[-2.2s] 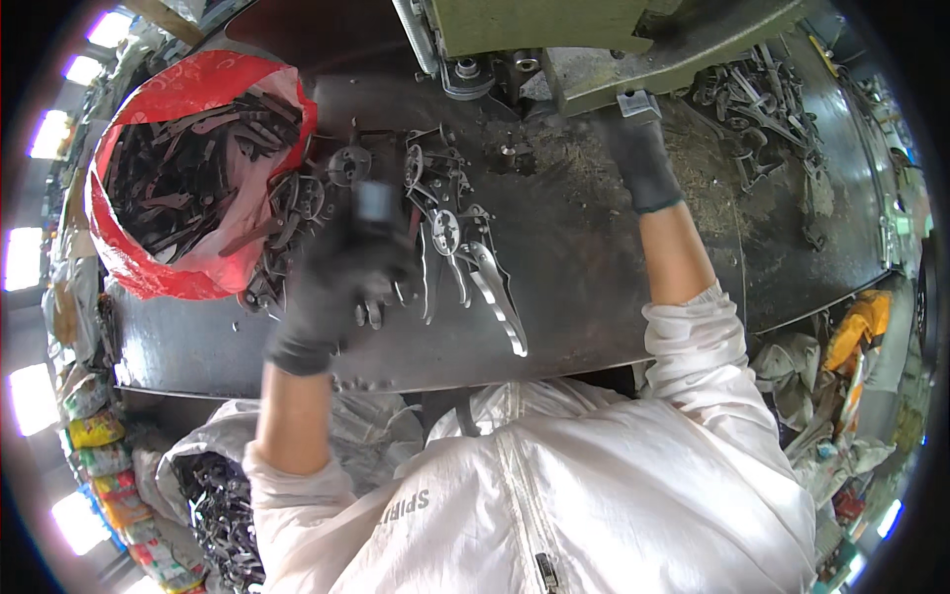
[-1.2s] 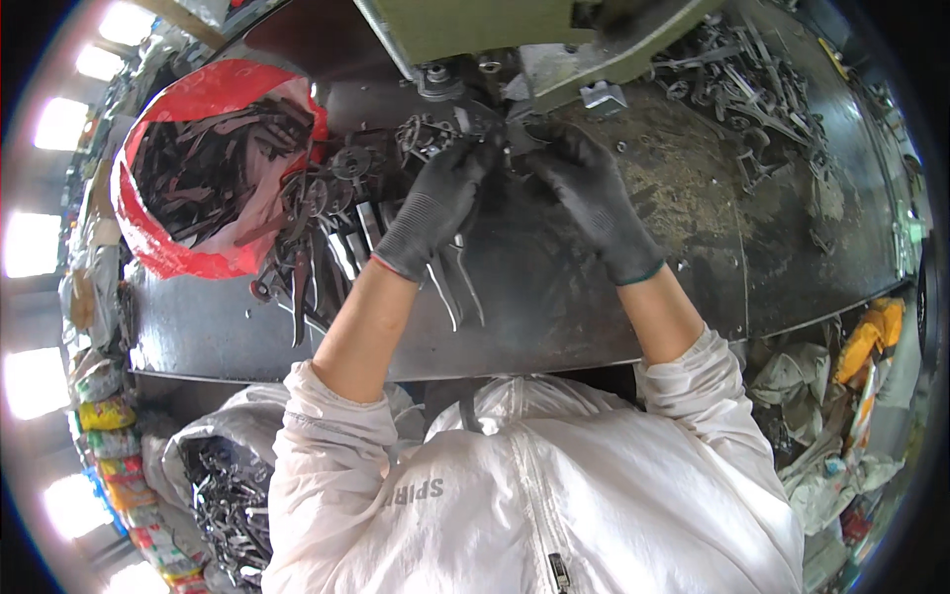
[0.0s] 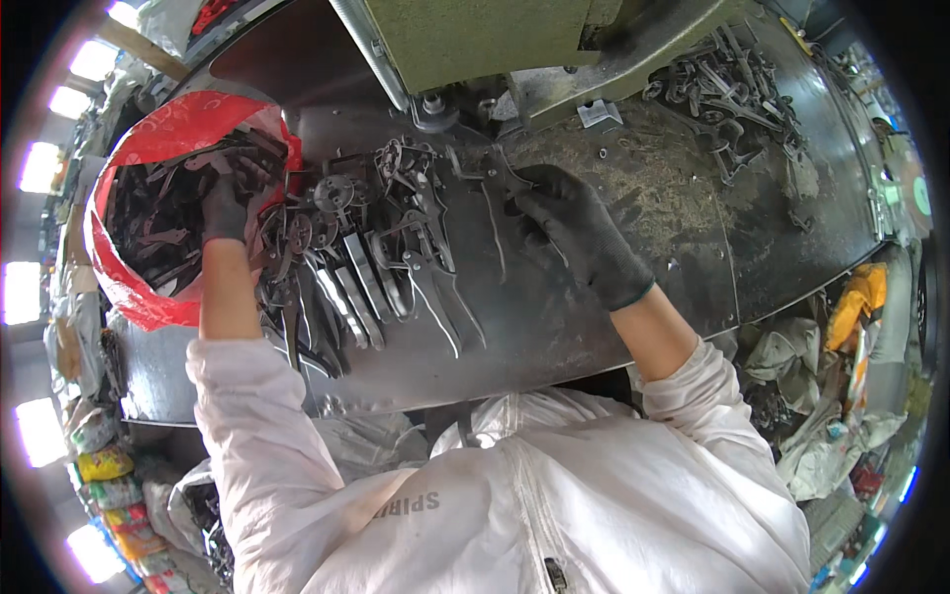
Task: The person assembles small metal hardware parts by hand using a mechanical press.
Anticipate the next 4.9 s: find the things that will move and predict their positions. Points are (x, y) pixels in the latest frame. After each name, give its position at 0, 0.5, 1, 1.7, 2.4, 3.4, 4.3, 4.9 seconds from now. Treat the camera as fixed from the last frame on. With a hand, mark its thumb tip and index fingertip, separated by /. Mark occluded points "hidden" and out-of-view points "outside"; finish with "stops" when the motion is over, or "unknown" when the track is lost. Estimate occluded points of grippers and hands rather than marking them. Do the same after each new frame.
dark metal lever: (493, 215) (460, 207) hidden hidden hidden hidden hidden hidden
forked metal handle: hidden hidden hidden (520, 161) (521, 165) (526, 190) hidden hidden
dark metal lever: hidden (377, 214) (438, 186) (478, 169) (476, 199) (481, 212) hidden hidden
forked metal handle: hidden hidden hidden hidden hidden hidden (562, 211) (537, 181)
left hand: (260, 178)/(261, 168) (416, 264)/(422, 220) (459, 213)/(455, 202) (482, 197)/(478, 185) (501, 429)/(519, 399) (489, 428)/(503, 406) (267, 133)/(275, 138) (270, 156)/(266, 150)
right hand: (534, 198)/(528, 183) (508, 210)/(501, 195) (687, 110)/(683, 107) (523, 183)/(517, 167) (530, 182)/(521, 166) (525, 205)/(518, 196) (601, 243)/(589, 212) (573, 221)/(571, 189)

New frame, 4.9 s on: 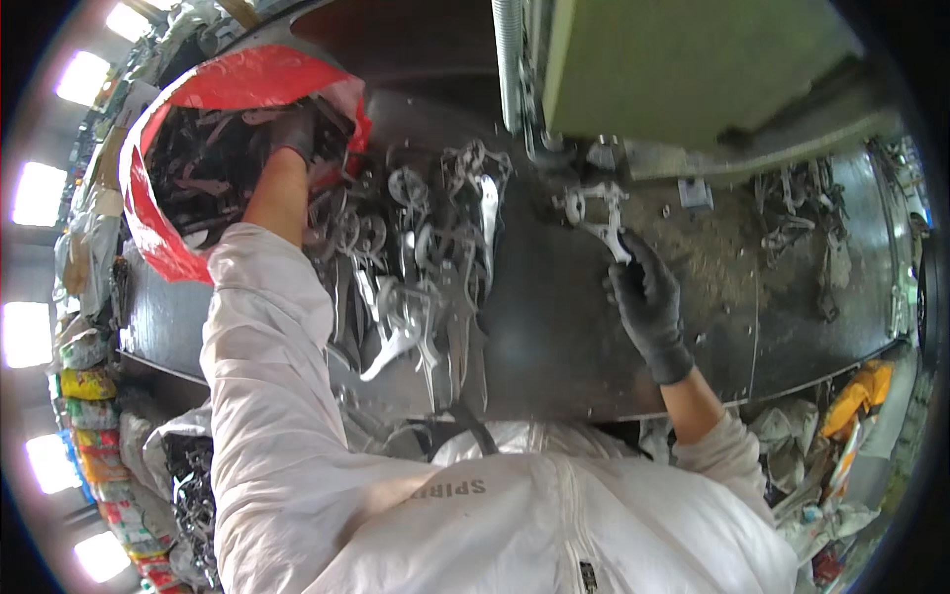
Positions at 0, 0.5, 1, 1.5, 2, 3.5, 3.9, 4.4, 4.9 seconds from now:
forked metal handle: (603, 220) (620, 213) (615, 196) (619, 203) (595, 211) hidden hidden hidden hidden
dark metal lever: hidden (317, 170) (553, 219) (570, 206) (546, 207) hidden hidden hidden hidden
forked metal handle: hidden hidden hidden hidden hidden hidden hidden (666, 197) (606, 194)
dark metal lever: hidden hidden hidden hidden hidden (529, 222) (522, 183) (549, 192) (556, 192)
left hand: (314, 115)/(310, 108) (337, 163)/(344, 154) (544, 244)/(544, 239) (564, 205)/(561, 200) (518, 215)/(536, 198) (519, 238)/(525, 208) (525, 217)/(507, 201) (546, 207)/(545, 207) (563, 200)/(561, 185)
right hand: (628, 269)/(633, 237) (633, 266)/(636, 235) (636, 216)/(623, 196) (619, 223)/(611, 195) (597, 222)/(587, 202) (779, 223)/(785, 199) (785, 244)/(786, 216) (664, 212)/(667, 182) (610, 216)/(606, 190)

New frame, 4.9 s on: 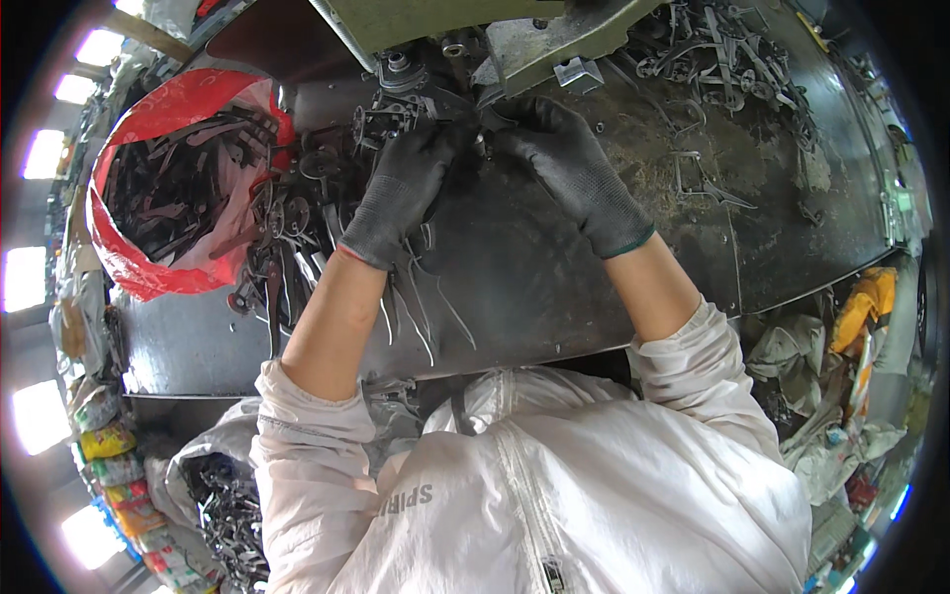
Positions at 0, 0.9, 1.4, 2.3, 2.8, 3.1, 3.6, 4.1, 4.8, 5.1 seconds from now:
forked metal handle: (497, 119) (498, 125) (505, 132) (502, 123) (508, 126) (497, 130) (473, 123) (504, 128) (485, 139) hidden
dark metal lever: (457, 134) (467, 175) (468, 174) (464, 167) (475, 159) (481, 179) (470, 173) (501, 177) hidden hidden
assembled metal pliers: hidden hidden (223, 306) (263, 264) stops
left hand: (461, 137)/(465, 127) (373, 423)/(359, 411) (234, 350)/(241, 325) (474, 154)/(493, 161) (477, 167)/(483, 169) (453, 178)/(456, 159) (185, 173)/(183, 161) (205, 166)/(201, 144) (456, 202)/(456, 192) (443, 181)/(437, 164)
right hand: (504, 137)/(500, 116) (502, 144)/(496, 121) (507, 143)/(498, 122) (497, 142)/(491, 121) (505, 147)/(500, 125) (503, 148)/(494, 126) (503, 144)/(491, 124) (514, 151)/(507, 130) (501, 173)/(492, 148) (647, 177)/(636, 126)

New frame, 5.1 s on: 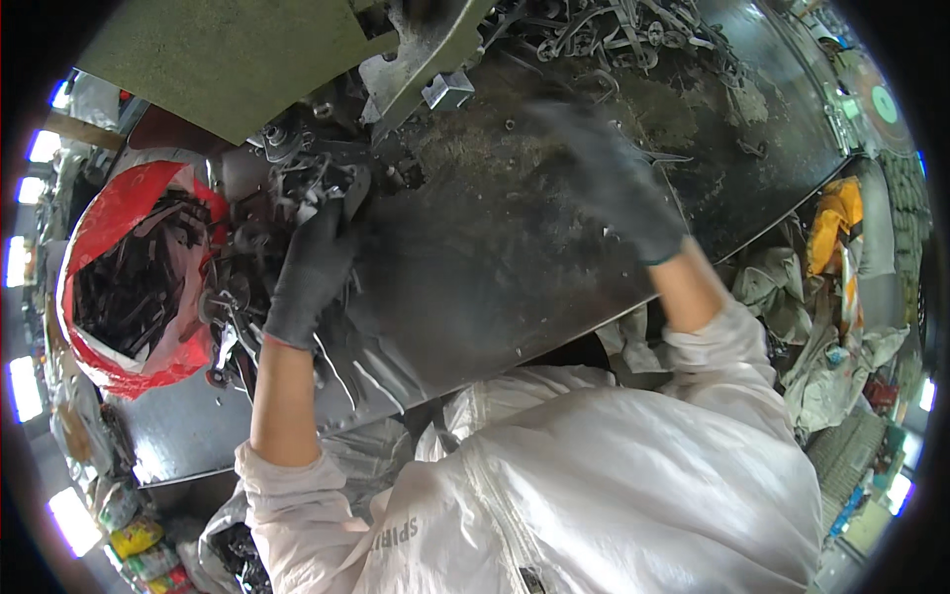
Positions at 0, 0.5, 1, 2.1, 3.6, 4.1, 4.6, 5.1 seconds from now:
bunch of assembled metal pliers: (260, 290) (260, 290) (260, 290) (260, 290) (253, 323) (241, 312) (219, 326) (239, 282)
forked metal handle: (653, 154) (479, 131) (405, 151) (403, 174) hidden hidden hidden hidden
dark metal lever: (356, 193) (354, 187) (365, 170) (373, 191) hidden hidden hidden hidden
left hand: (363, 221)/(356, 205) (367, 197)/(370, 204) (371, 172)/(382, 173) (376, 184)/(356, 167) (232, 401)/(216, 392) (218, 350)/(223, 331) (212, 354)/(218, 333) (204, 338)/(200, 328)
right hand: (559, 162)/(534, 115) (516, 149)/(505, 136) (407, 171)/(403, 151) (399, 191)/(396, 173) (330, 223)/(319, 202) (272, 242)/(262, 198) (211, 303)/(212, 284) (298, 220)/(285, 238)

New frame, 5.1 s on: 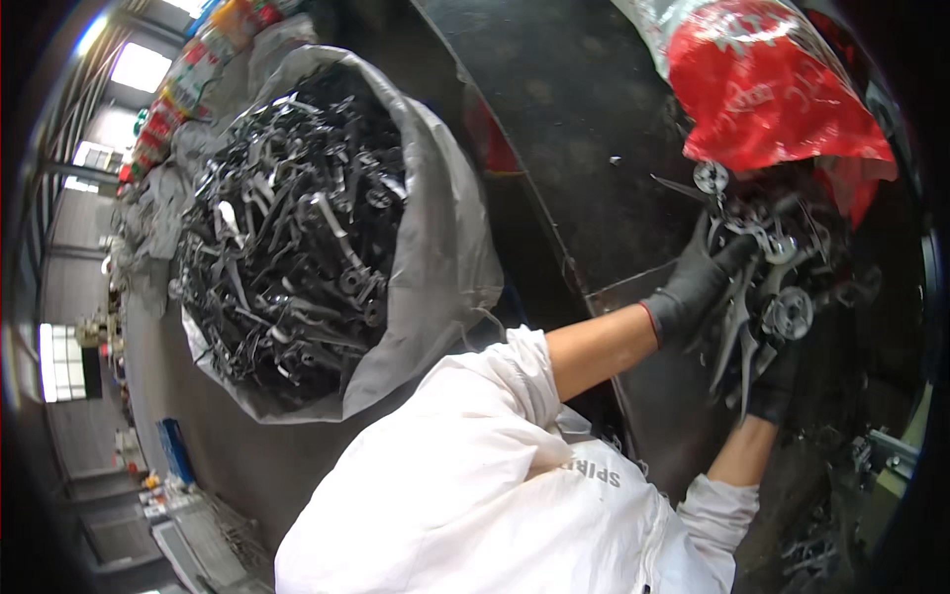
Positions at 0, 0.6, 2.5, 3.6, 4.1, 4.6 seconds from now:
bunch of assembled metal pliers: (772, 275) (791, 293) hidden hidden hidden hidden
left hand: (760, 245)/(740, 203) (756, 269)/(726, 225) (756, 279)/(759, 252) (314, 169)/(305, 152) (812, 200)/(807, 181) (822, 262)/(818, 234)
right hand: (787, 325)/(775, 306) (794, 358)/(800, 333) (744, 553)/(755, 542) unknown

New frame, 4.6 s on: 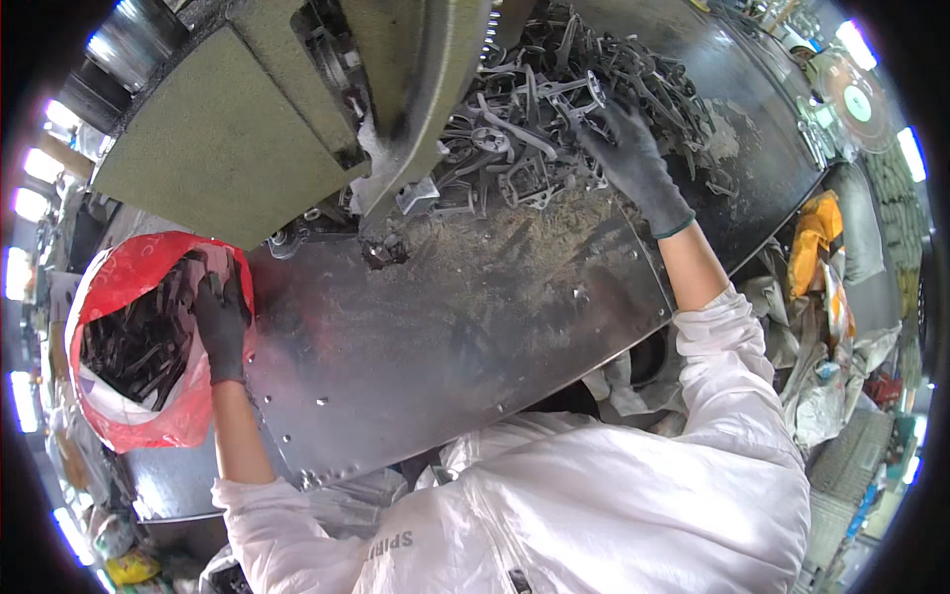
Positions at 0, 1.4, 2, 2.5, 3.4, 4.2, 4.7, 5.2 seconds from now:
forked metal handle: (582, 101) (400, 237) (377, 240) (381, 254) (389, 266) (418, 271) (292, 353) (271, 348)
dark metal lever: (218, 270) (352, 268) (355, 262) (362, 293) (356, 301) (403, 290) (306, 368) (291, 363)
forked metal handle: hidden hidden hidden hidden hidden (520, 189) (430, 225) (392, 228)
left hand: (230, 279)/(219, 275) (349, 271)/(361, 270) (363, 257)/(376, 263) (234, 291)/(221, 295) (257, 306)/(267, 319) (422, 303)/(377, 273) (304, 357)/(271, 332) (356, 272)/(372, 270)
right hand: (589, 130)/(594, 107) (407, 235)/(405, 237) (383, 260)/(380, 250) (396, 264)/(386, 249) (414, 264)/(410, 232) (527, 231)/(537, 177) (462, 254)/(456, 231) (402, 237)/(397, 229)

